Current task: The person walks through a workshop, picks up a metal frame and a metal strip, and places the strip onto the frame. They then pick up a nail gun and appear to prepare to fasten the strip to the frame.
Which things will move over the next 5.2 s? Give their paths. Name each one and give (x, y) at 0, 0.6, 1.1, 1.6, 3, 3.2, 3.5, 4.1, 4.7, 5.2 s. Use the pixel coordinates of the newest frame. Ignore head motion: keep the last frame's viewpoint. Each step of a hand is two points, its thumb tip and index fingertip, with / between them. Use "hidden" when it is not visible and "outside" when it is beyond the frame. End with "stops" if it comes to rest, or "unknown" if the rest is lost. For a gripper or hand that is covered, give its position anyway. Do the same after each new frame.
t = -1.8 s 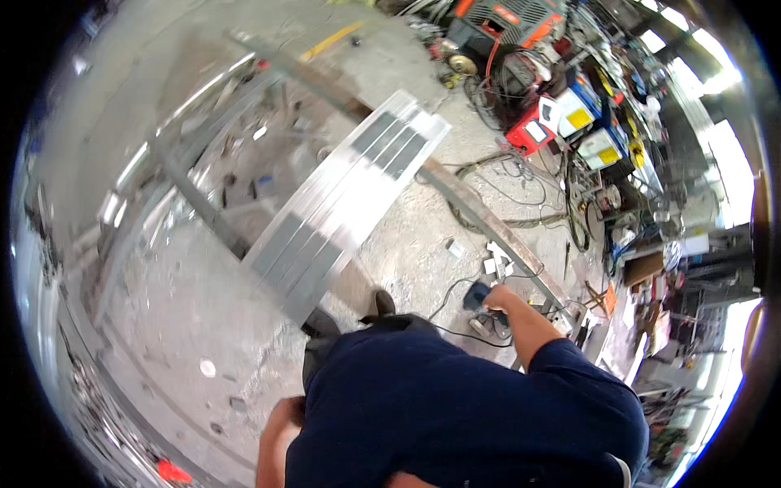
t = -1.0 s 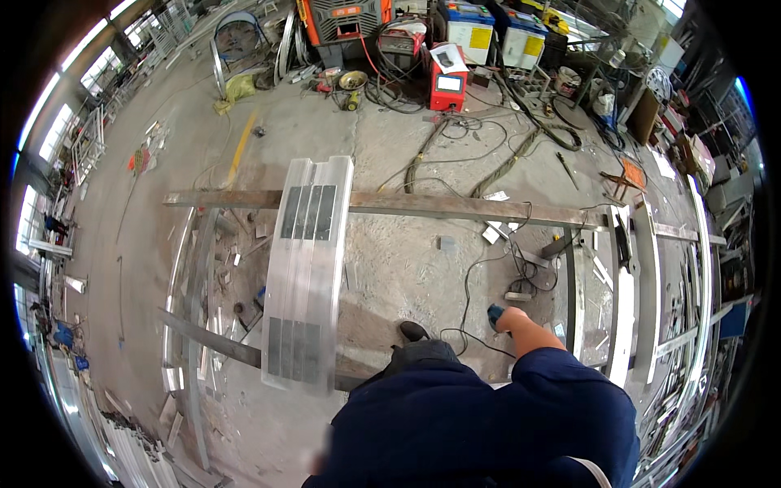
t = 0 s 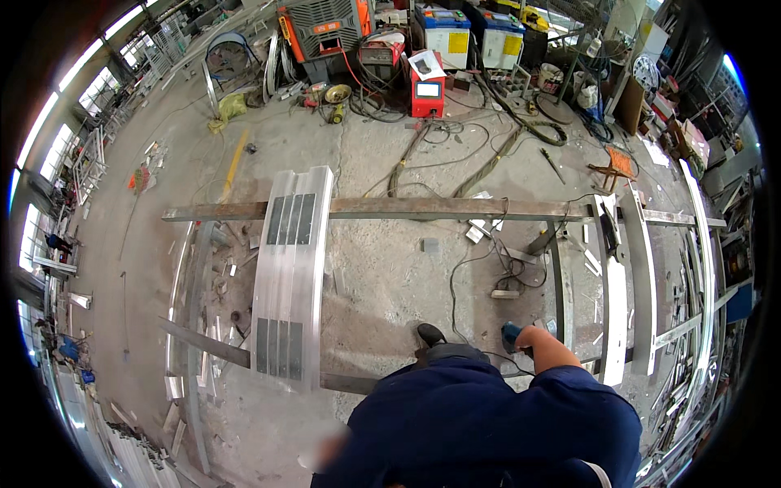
blue corded power tool: (510, 335) (483, 311) (478, 298) (475, 307) stops
left hand: (331, 434)/(331, 435) (358, 443)/(358, 442) (358, 449)/(356, 449) (355, 450)/(348, 449) (376, 451)/(381, 456) (357, 442)/(360, 444) (349, 443)/(350, 443) (328, 386)/(322, 383) (317, 313)/(311, 317) (369, 221)/(367, 224)
right hand: (518, 351)/(522, 348) (491, 319)/(495, 321) (502, 307)/(502, 306) (505, 318)/(505, 319) (504, 305)/(502, 293) (498, 334)/(499, 322) (498, 334)/(499, 328) (509, 286)/(512, 289) (538, 330)/(537, 332) (514, 330)/(512, 336)

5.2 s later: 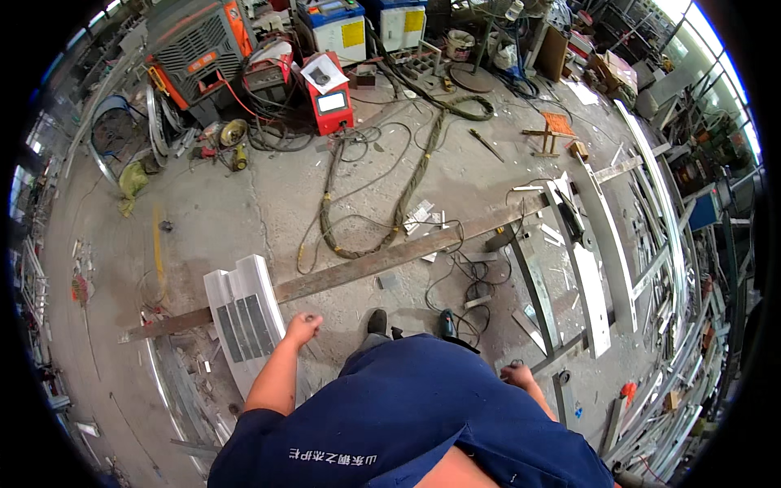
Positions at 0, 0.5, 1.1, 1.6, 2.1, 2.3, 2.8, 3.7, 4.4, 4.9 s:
left hand: (321, 317)/(319, 318) (305, 314)/(302, 321) (322, 340)/(315, 345) (321, 351)/(317, 354) (319, 346)/(315, 349) (316, 349)/(319, 346) (310, 343)/(310, 339) (315, 356)/(311, 358) (308, 348)/(307, 353) (324, 380)/(323, 383)
right hand: (503, 369)/(502, 373) (486, 405)/(490, 406) (491, 390)/(490, 394) (496, 383)/(495, 390) (494, 385)/(493, 390) (494, 396)/(493, 403) (482, 396)/(479, 400) (491, 381)/(490, 383) (488, 361)/(488, 365) (494, 309)/(494, 311)

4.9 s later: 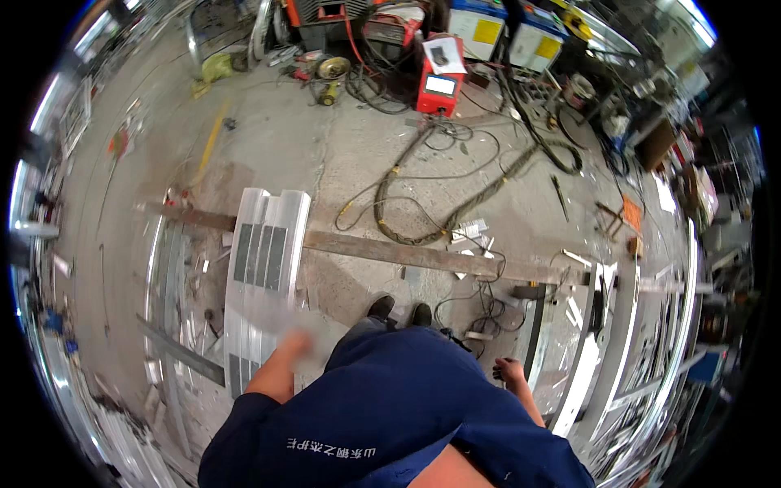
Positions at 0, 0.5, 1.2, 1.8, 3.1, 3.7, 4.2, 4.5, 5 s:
left hand: (312, 338)/(310, 341) (324, 365)/(323, 369) (305, 330)/(310, 332) (318, 320)/(324, 323) (275, 200)/(276, 206) (227, 165)/(233, 173) (236, 151)/(245, 153) (193, 177)/(201, 183) (215, 153)/(223, 151)
right hand: (497, 359)/(495, 360) (501, 306)/(501, 312) (487, 223)/(494, 228) (438, 157)/(443, 157) (372, 71)/(372, 71) (270, 69)/(273, 70) (207, 79)/(209, 82) (190, 92)/(193, 93) (176, 114)/(179, 114)

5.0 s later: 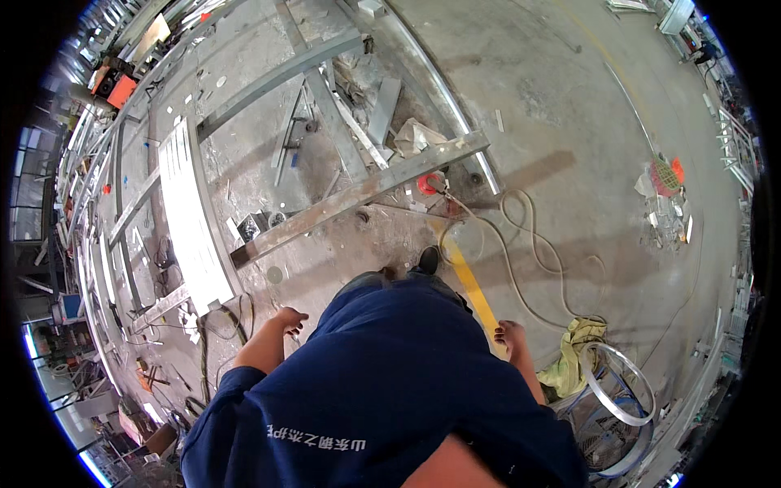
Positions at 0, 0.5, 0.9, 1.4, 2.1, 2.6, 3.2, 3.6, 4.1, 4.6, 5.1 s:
long narrow metal strip: (356, 128) (356, 128) (356, 128) (356, 128) (367, 113) (342, 158) (207, 243) (192, 214) (202, 216) stops
left hand: (305, 315)/(300, 322) (323, 274)/(315, 274) (348, 211)/(346, 216) (384, 159)/(375, 170) (395, 147)/(392, 155) (338, 281)/(330, 280) (274, 312)/(275, 316) (229, 273)/(229, 278) (214, 280)/(211, 281) (259, 278)/(256, 283) (345, 217)/(333, 212)
right hand: (499, 321)/(496, 323) (507, 273)/(504, 275) (510, 285)/(508, 289) (475, 338)/(473, 352) (488, 320)/(482, 326) (532, 284)/(533, 284) (484, 226)/(486, 230) (476, 264)/(479, 256) (457, 262)/(466, 263) (466, 290)/(470, 294) (486, 277)/(494, 277)

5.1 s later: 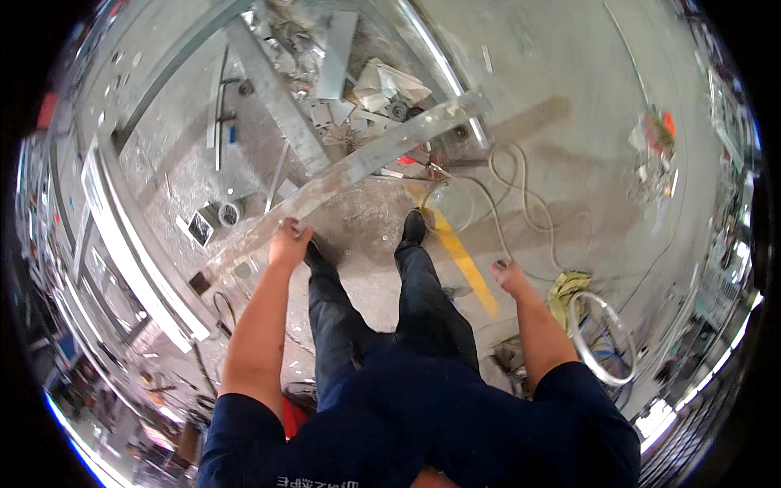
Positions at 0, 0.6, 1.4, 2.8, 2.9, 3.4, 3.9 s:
red pneumatic sander: (410, 159) (416, 159) (448, 222) (423, 294) (412, 288) (405, 255) (437, 241)
thin beige air hose: (506, 201) (494, 182) (500, 182) (494, 214) (506, 223) (527, 209) (521, 201)
left hand: (311, 231)/(295, 222) (387, 166)/(363, 137) (399, 170)/(373, 142) (433, 311)/(427, 254) (423, 302)/(418, 246) (413, 269)/(400, 228) (407, 238)/(400, 204)
right hand: (486, 267)/(493, 263) (433, 178)/(443, 164) (470, 253)/(478, 256) (498, 304)/(499, 285) (497, 301)/(500, 279) (489, 267)/(498, 240) (457, 260)/(470, 260)

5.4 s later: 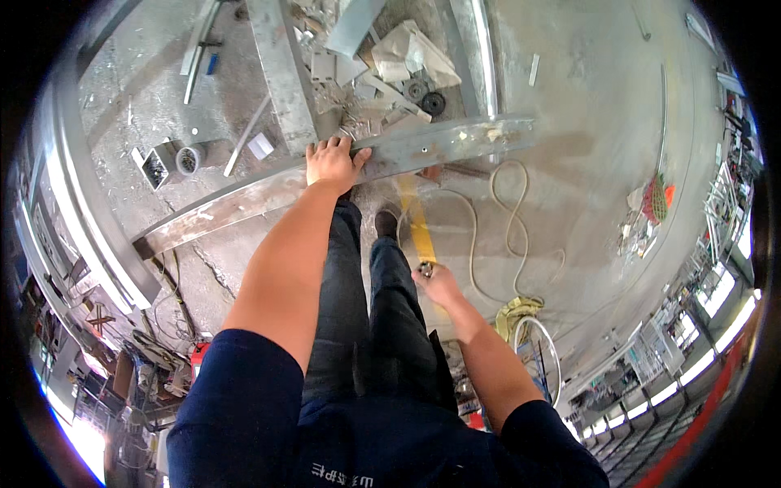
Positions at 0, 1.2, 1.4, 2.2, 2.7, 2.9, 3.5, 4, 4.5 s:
thin beige air hose: (488, 226) (386, 267) (306, 291) (163, 292) (140, 335) (134, 348) (118, 329) (106, 336) (101, 332)
left hand: (365, 152)/(343, 139) (297, 371)/(302, 369) (268, 379)/(273, 376) (283, 397)/(294, 395) (239, 397)/(247, 396) (212, 407)/(216, 406) (182, 399)/(188, 398) (135, 381)/(138, 381) (106, 361)/(109, 360)
right hand: (414, 272)/(422, 271) (377, 273)/(391, 275) (310, 300)/(319, 296) (174, 300)/(177, 298) (140, 335)/(143, 334) (131, 345)/(134, 346) (112, 323)/(114, 323) (102, 329)/(104, 331) (97, 323)/(100, 325)

